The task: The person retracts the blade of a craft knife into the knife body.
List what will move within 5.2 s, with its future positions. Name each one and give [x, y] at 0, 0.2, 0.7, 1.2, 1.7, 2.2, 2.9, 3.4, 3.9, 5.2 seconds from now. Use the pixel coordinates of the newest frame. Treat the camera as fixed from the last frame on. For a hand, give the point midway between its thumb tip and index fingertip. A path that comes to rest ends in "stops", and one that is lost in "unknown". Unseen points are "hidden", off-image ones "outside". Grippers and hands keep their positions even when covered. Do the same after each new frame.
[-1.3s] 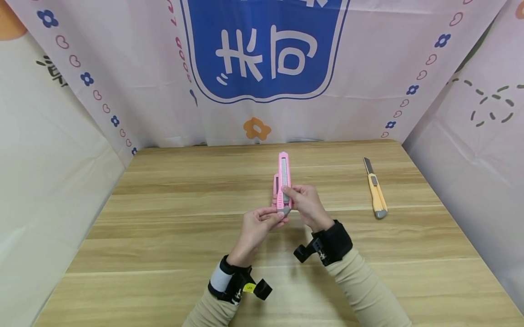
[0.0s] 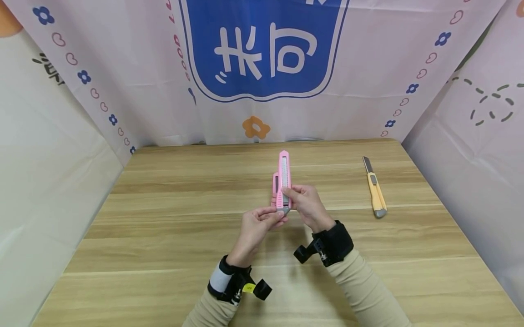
pink craft knife: [284, 182] [285, 182] [284, 182] [281, 180] [280, 179] [282, 181] [292, 185] [307, 185] [314, 187] [319, 192]
right hand: [274, 188] [274, 188] [273, 189] [273, 186] [272, 187] [272, 190] [282, 194] [298, 194] [304, 196] [311, 201]

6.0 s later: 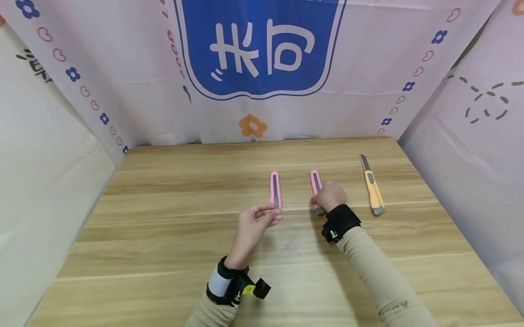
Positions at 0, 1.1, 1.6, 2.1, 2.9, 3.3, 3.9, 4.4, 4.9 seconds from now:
yellow craft knife: [373, 189] [373, 189] [374, 188] [373, 189] [372, 188] [369, 186] [348, 180] [327, 180] [310, 181]
right hand: [310, 201] [334, 196] [360, 198] [362, 198] [363, 197] [359, 195] [338, 191] [315, 188] [300, 189]

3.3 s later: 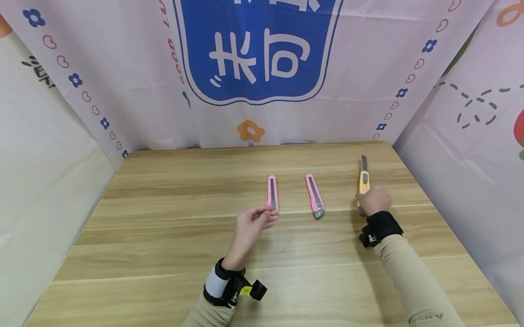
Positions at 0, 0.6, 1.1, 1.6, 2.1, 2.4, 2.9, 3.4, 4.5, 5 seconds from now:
yellow craft knife: [363, 189] [343, 183] [322, 183] [305, 183] [289, 185] [284, 187] [281, 187] [281, 187] [284, 187] [286, 187]
left hand: [264, 210] [266, 209] [267, 211] [271, 210] [273, 210] [274, 211] [274, 211] [274, 211] [276, 212] [277, 214]
right hand: [354, 198] [333, 194] [311, 191] [296, 192] [279, 196] [275, 199] [272, 199] [272, 196] [271, 166] [275, 167]

